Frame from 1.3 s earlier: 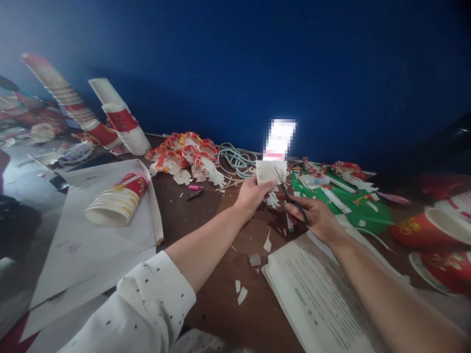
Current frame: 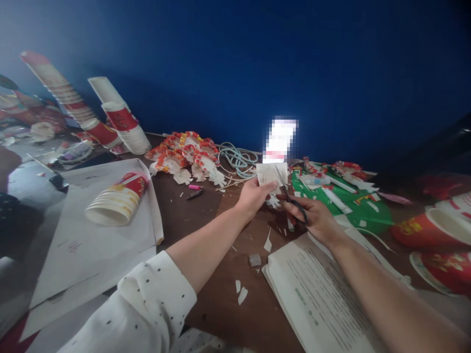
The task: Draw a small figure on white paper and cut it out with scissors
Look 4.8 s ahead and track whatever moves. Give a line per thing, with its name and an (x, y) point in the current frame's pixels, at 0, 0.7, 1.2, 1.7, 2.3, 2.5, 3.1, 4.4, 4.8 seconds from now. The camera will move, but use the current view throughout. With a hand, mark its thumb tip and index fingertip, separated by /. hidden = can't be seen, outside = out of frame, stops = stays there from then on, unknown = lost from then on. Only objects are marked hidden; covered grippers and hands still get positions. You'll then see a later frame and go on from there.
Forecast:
right hand: (282, 202)/(276, 199) (281, 201)/(288, 216) (281, 201)/(288, 216) (283, 204)/(279, 206) (283, 201)/(287, 214) (282, 201)/(290, 217) (280, 201)/(288, 215) (283, 203)/(278, 208) (283, 203)/(279, 209)

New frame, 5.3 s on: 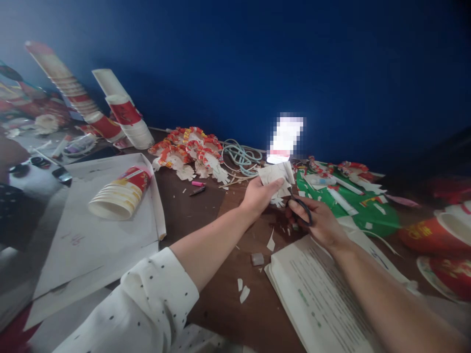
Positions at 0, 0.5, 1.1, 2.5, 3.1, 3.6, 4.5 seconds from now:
right hand: (288, 201)/(285, 209) (286, 203)/(287, 210) (287, 201)/(291, 216) (286, 202)/(287, 213) (285, 202)/(292, 217) (287, 202)/(289, 212) (290, 202)/(283, 202)

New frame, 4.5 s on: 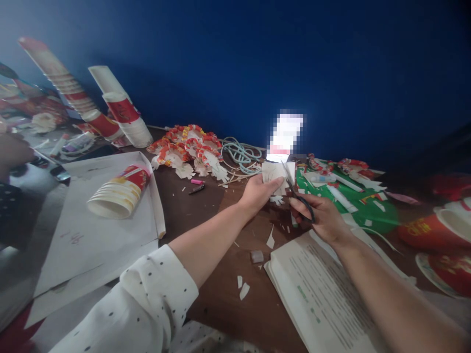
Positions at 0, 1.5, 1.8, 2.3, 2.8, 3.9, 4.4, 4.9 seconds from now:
small white paper cutout: (277, 176) (277, 176) (277, 176) (277, 178) (277, 180) (286, 178) (288, 182) (286, 186)
black-handled scissors: (297, 196) (299, 197) (299, 197) (301, 198) (303, 201) (320, 181) (315, 182) (305, 187)
left hand: (285, 177)/(281, 178) (284, 178)/(281, 178) (283, 178)/(281, 178) (283, 181)/(282, 180) (284, 183)/(283, 182) (291, 185)/(288, 180) (291, 190)/(288, 184) (293, 188)/(289, 185)
right hand: (289, 199)/(283, 199) (292, 200)/(283, 198) (292, 201)/(284, 198) (295, 203)/(286, 199) (297, 205)/(289, 203) (299, 188)/(304, 180) (295, 191)/(303, 181) (294, 196)/(296, 180)

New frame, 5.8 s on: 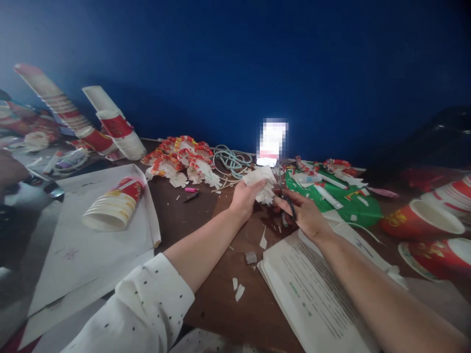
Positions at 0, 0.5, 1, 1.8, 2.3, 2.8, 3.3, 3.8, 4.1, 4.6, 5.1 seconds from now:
right hand: (273, 198)/(272, 193) (270, 202)/(267, 198) stops

